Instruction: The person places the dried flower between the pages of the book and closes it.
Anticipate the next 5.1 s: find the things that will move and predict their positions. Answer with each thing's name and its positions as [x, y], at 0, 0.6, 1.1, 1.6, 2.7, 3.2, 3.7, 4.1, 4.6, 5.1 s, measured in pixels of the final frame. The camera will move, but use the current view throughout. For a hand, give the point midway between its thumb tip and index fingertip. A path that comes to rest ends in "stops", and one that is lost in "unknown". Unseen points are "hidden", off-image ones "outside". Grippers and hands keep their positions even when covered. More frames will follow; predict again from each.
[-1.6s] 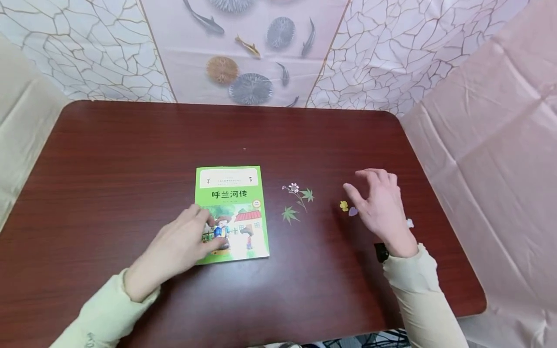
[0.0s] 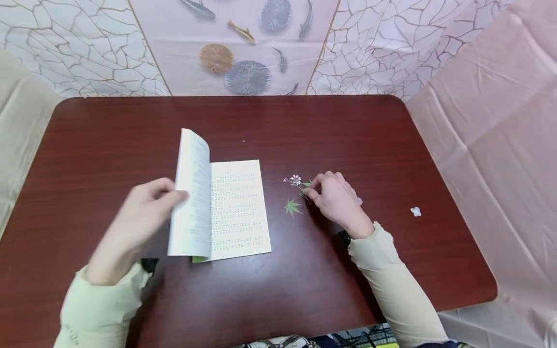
green paperback book: [218, 207] [200, 209] stops
dried purple flower with thin stem: [298, 187] [295, 187] [296, 183] [296, 188] [303, 187] [305, 185] [307, 170] [294, 165] [287, 160] [268, 171]
left hand: [196, 198] [154, 206] [153, 206] [153, 207] [151, 206] stops
right hand: [313, 192] [308, 193] [309, 191] [311, 190] [324, 195] [324, 196] [322, 182] [314, 179] [298, 174] [279, 184]

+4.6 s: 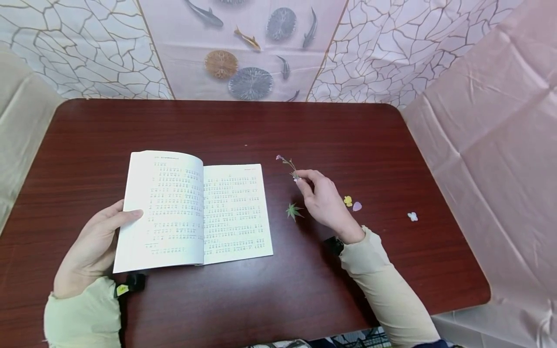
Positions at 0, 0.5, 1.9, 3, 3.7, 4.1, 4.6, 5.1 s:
dried purple flower with thin stem: [290, 164] [271, 174] [245, 199] [237, 202] [236, 203] [234, 203] [231, 212] [231, 212]
right hand: [301, 178] [281, 187] [249, 215] [240, 222] [239, 222] [238, 223] [261, 209] [271, 213]

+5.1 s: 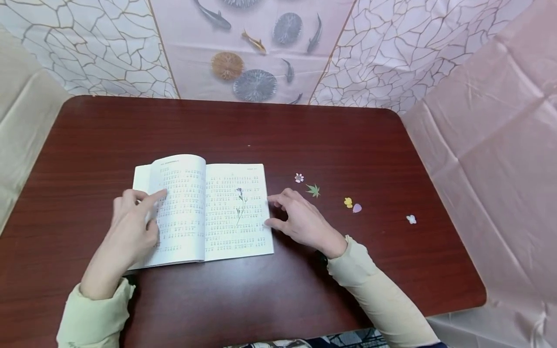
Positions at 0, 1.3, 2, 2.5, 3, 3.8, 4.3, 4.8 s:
left hand: [167, 205] [193, 215] [227, 251] [227, 259] [228, 258] [228, 251] [163, 213] [167, 214]
right hand: [273, 212] [318, 186] [323, 193] [321, 190] stops

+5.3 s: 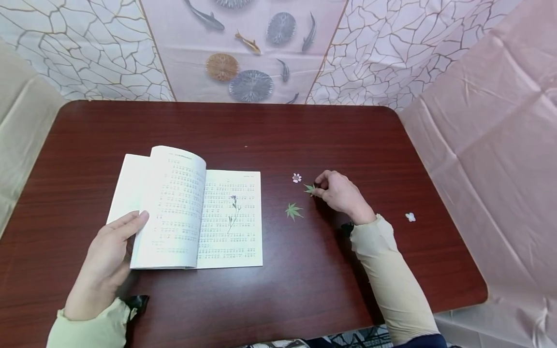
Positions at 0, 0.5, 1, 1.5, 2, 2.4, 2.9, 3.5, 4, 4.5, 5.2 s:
green paperback book: [198, 215] [199, 215] [203, 214] [209, 213] stops
green pressed maple leaf: [311, 190] [310, 190] [312, 189] [313, 189] [314, 190] [314, 190] [315, 191] [314, 182] [285, 186] [258, 191] [248, 200]
left hand: [160, 212] [173, 212] [192, 209] [199, 208] [179, 214] [177, 213] [173, 212] [171, 214] stops
right hand: [319, 187] [320, 188] [319, 188] [320, 188] [320, 187] [320, 189] [322, 188] [321, 184] [293, 185] [269, 192] [258, 197]

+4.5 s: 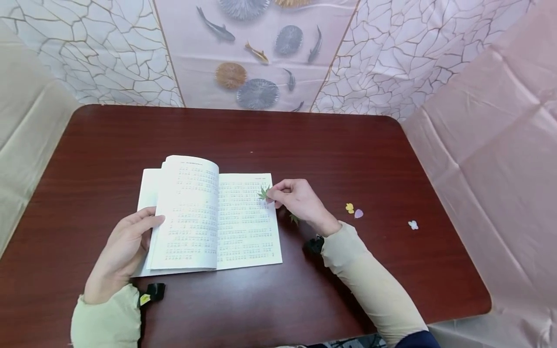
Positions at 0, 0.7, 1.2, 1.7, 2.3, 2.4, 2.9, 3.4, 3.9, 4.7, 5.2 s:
green paperback book: [213, 219] [214, 218] [214, 217] [216, 215] [221, 212] stops
green pressed maple leaf: [264, 194] [253, 204] stops
left hand: [176, 214] [177, 213] [174, 209] [178, 202] stops
right hand: [274, 196] [263, 201] [263, 204] [267, 201] [267, 200] [267, 200] [267, 200] [271, 194] [309, 195] [310, 201] [309, 196]

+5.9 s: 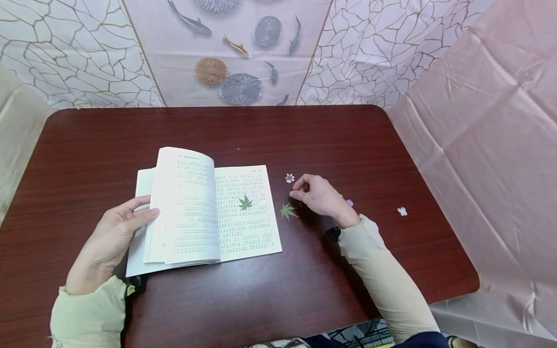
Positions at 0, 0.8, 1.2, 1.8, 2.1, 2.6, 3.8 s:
green pressed maple leaf: [287, 210] [286, 210] [286, 209] [290, 204] [290, 201] [292, 192] [264, 194]
right hand: [298, 192] [297, 205] [294, 208] [296, 206] [295, 202] [297, 189] [269, 187]

